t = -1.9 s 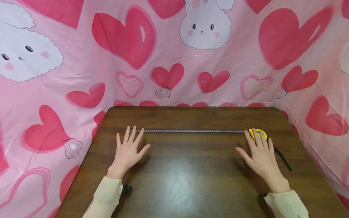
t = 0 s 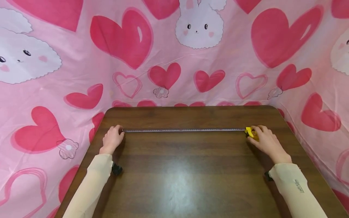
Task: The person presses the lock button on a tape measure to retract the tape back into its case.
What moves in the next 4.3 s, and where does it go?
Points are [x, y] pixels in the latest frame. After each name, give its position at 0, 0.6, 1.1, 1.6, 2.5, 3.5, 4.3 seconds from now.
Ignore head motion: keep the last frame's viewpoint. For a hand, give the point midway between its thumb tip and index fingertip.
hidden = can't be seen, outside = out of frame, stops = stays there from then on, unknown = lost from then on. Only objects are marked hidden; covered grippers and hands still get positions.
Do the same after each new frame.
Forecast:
yellow tape measure: [252, 133] [251, 132] [251, 132] [251, 135] [258, 139] stops
left hand: [121, 131] [123, 131] [123, 132] [120, 135] [116, 137] [113, 134] [113, 135]
right hand: [252, 133] [250, 132] [250, 133] [248, 136] [256, 145] [257, 149] [254, 142]

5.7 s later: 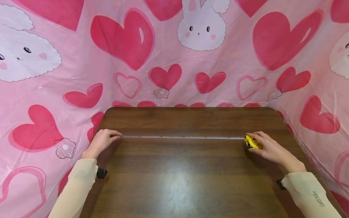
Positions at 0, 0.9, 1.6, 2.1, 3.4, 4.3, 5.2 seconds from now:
yellow tape measure: [252, 142] [248, 142] [248, 142] [248, 142] [245, 142] [242, 142] [241, 143]
left hand: [119, 138] [122, 138] [125, 138] [125, 139] [128, 137] [130, 137] [132, 137]
right hand: [250, 144] [246, 143] [246, 143] [245, 143] [242, 143] [240, 143] [239, 143]

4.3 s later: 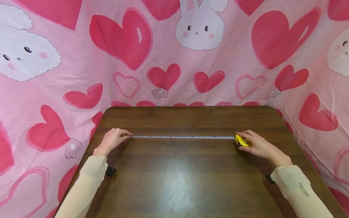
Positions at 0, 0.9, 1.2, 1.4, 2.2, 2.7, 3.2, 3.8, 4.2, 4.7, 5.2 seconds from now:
yellow tape measure: [242, 141] [241, 141] [241, 141] [240, 141] [238, 141] [237, 141] [237, 142] [235, 140] [233, 140] stops
left hand: [129, 138] [131, 138] [132, 138] [132, 138] [134, 137] [136, 138] [137, 139] [138, 137] [139, 136] stops
right hand: [239, 142] [238, 142] [238, 142] [238, 142] [235, 141] [234, 141] [234, 142] [232, 141] [230, 141] stops

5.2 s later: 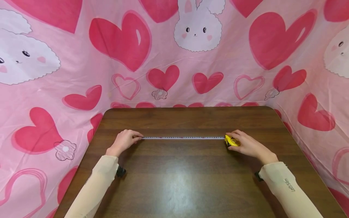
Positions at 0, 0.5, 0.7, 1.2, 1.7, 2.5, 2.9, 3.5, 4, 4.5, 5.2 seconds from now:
yellow tape measure: [232, 142] [230, 142] [229, 142] [228, 142] [226, 142] [225, 143] [224, 143] [222, 143] [220, 142] [219, 143] [215, 142]
left hand: [141, 139] [143, 140] [143, 140] [145, 140] [147, 140] [149, 140] [150, 139] [152, 140] [153, 140] [154, 141] [156, 140]
right hand: [229, 142] [227, 143] [226, 143] [225, 143] [223, 143] [222, 143] [220, 143] [219, 143] [217, 143] [215, 144] [212, 143]

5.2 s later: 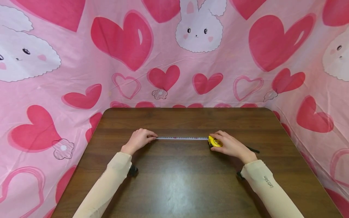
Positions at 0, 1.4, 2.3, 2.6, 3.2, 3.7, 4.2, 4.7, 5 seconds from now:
yellow tape measure: [215, 142] [211, 143] [209, 143] [208, 143] [206, 143] [205, 144] [204, 144] [203, 145] [202, 144]
left hand: [156, 139] [160, 139] [161, 140] [162, 140] [164, 141] [167, 142] [168, 142] stops
right hand: [211, 144] [207, 144] [205, 144] [204, 145] [202, 145] [201, 146] [200, 146] [199, 146] [198, 146]

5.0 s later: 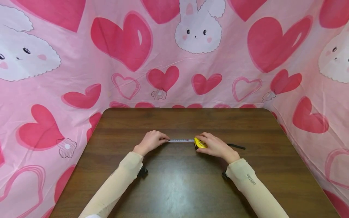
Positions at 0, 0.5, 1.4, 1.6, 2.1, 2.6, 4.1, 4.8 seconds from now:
yellow tape measure: [200, 144] [198, 144] [196, 145] [195, 145] [193, 144] stops
left hand: [169, 142] [170, 142] [174, 143] [175, 143] [180, 143] [182, 142] [185, 143] [186, 143]
right hand: [196, 146] [195, 146] [192, 147] [191, 147] [189, 146] stops

